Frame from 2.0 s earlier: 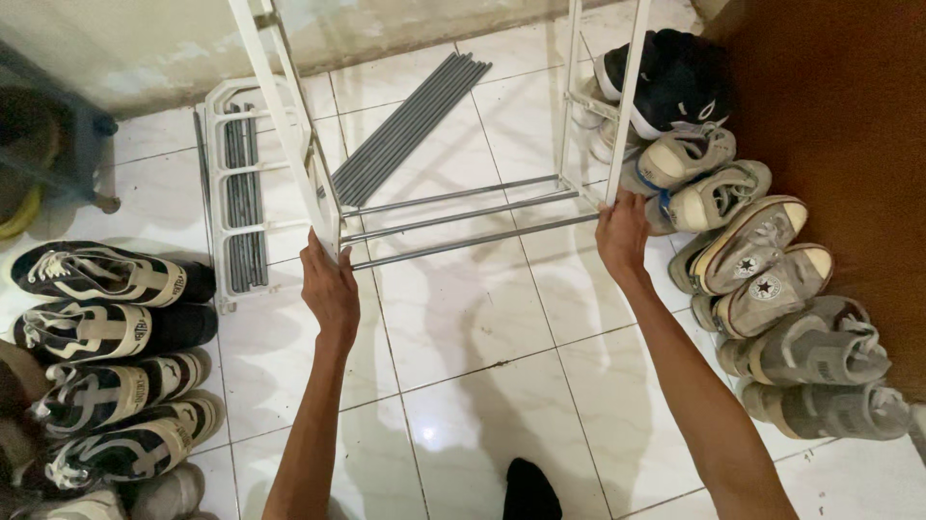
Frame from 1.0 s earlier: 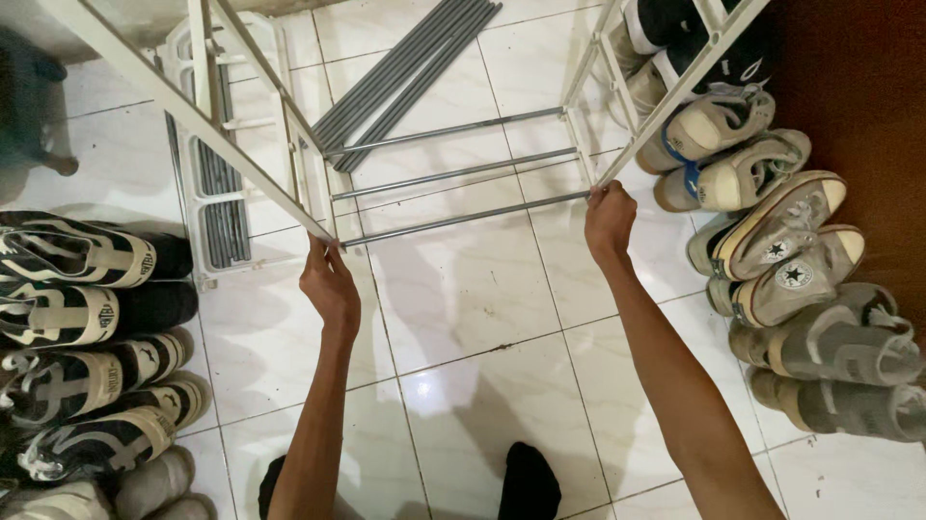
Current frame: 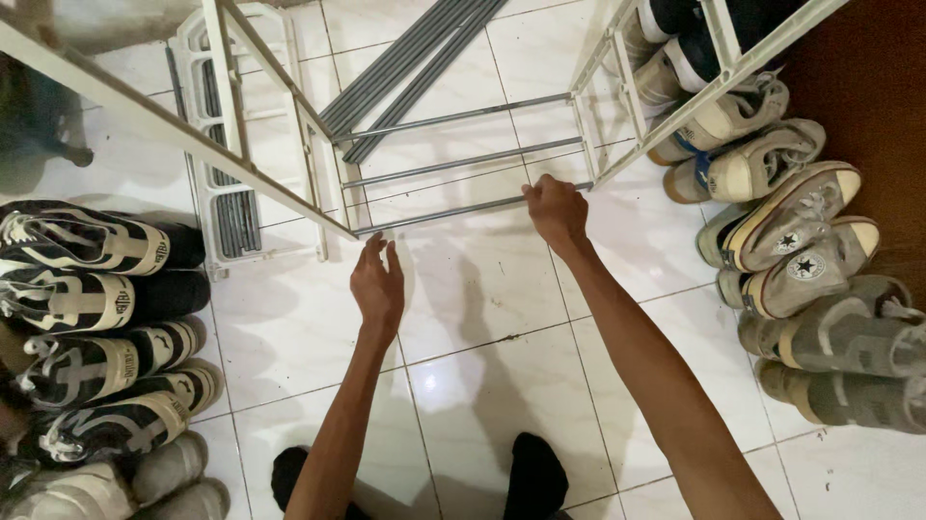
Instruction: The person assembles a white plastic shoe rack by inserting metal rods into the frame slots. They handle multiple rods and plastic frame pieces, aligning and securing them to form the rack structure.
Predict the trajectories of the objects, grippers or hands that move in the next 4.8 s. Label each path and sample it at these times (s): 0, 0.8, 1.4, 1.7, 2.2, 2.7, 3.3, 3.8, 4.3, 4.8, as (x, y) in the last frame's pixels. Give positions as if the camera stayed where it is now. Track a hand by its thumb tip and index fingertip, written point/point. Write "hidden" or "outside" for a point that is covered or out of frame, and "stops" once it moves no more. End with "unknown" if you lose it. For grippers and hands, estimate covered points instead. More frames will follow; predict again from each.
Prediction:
white plastic shoe rack frame with metal rods: (463, 162) (437, 175) (430, 172) (435, 184) (442, 190) (446, 170) stops
gray metal rod: (433, 77) (433, 77) (433, 77) (433, 77) (433, 77) (432, 79) (427, 81) (437, 38) (433, 43) (460, 68)
left hand: (389, 245)/(380, 235) (458, 165)/(457, 156) (419, 147)/(416, 146) (388, 151)/(388, 139) (386, 147)/(383, 144) (395, 141)/(401, 135) (393, 139)/(398, 129) (374, 121)/(376, 103) (342, 118)/(340, 102) (345, 129)/(344, 112)
right hand: (524, 189)/(537, 201) (478, 175)/(493, 177) (467, 154)/(481, 150) (447, 156)/(457, 154) (432, 140)/(439, 136) (427, 131)/(421, 120) (426, 118)/(415, 113) (429, 85)/(418, 80) (406, 98)/(394, 88) (404, 120)/(415, 111)

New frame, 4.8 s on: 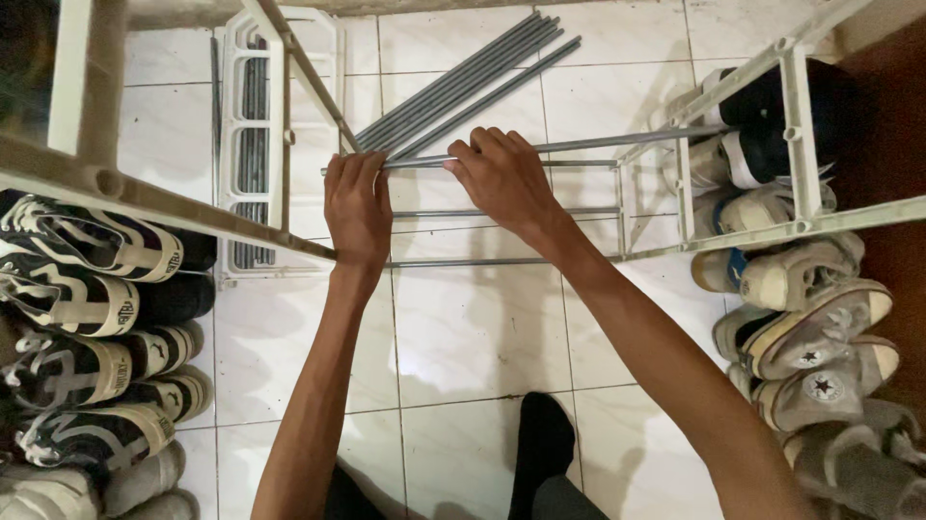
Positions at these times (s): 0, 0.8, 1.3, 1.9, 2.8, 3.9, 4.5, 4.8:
white plastic shoe rack frame with metal rods: (485, 212) (485, 212) (463, 208) (487, 202) (487, 191) (490, 195) (482, 202) (473, 218)
gray metal rod: (527, 150) (492, 197) (481, 194) (521, 147) (503, 97) (534, 115) (547, 169) (522, 231)
left hand: (382, 170)/(385, 153) (361, 270)/(359, 259) (319, 242)/(301, 218) (393, 174)/(368, 141) (357, 130)/(319, 98) (358, 138)/(324, 102) (388, 224)/(377, 183) (353, 267)/(347, 252)
right hand: (447, 169)/(460, 161) (390, 222)/(402, 213) (386, 203)/(400, 195) (427, 135)/(438, 130) (410, 108)/(416, 105) (423, 114)/(435, 115) (428, 179)/(443, 176) (418, 234)/(432, 227)

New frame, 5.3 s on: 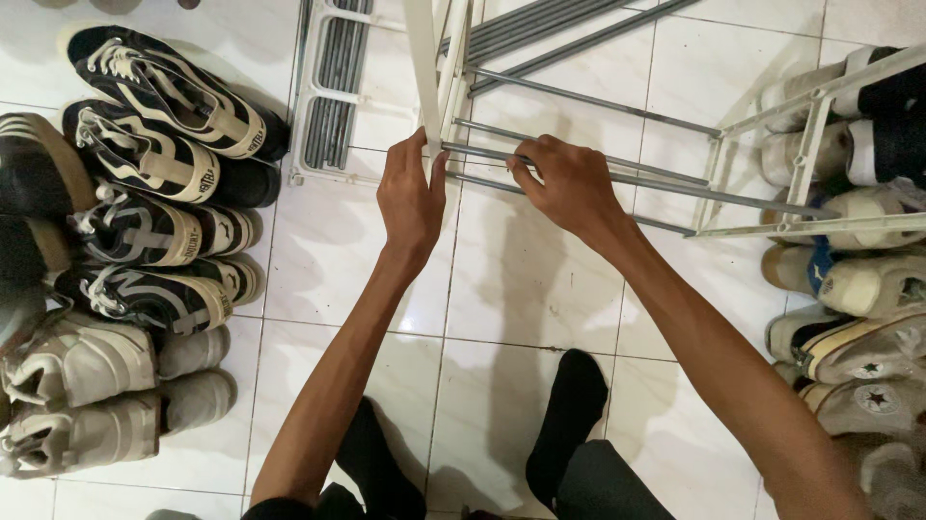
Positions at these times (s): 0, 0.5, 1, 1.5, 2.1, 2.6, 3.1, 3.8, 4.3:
white plastic shoe rack frame with metal rods: (582, 153) (580, 153) (575, 154) (571, 152) (573, 157) (580, 156) (604, 158) (631, 157) (629, 146)
gray metal rod: (637, 181) (636, 180) (617, 183) (611, 179) (606, 184) (605, 182) (609, 188) (596, 183) (596, 172)
left hand: (442, 155)/(426, 128) (440, 152)/(429, 131) (438, 150)/(427, 133) (435, 147)/(423, 131) (437, 149)/(426, 134) (435, 151)/(420, 139) (566, 189)/(569, 170) (741, 224)/(767, 201) (734, 196)/(776, 179)
right hand: (511, 162)/(523, 163) (508, 160)/(516, 157) (500, 156)/(505, 168) (487, 155)/(490, 151) (485, 158)/(486, 156) (474, 154)/(478, 154) (606, 157)/(611, 156) (760, 238)/(778, 242) (767, 210)/(792, 193)

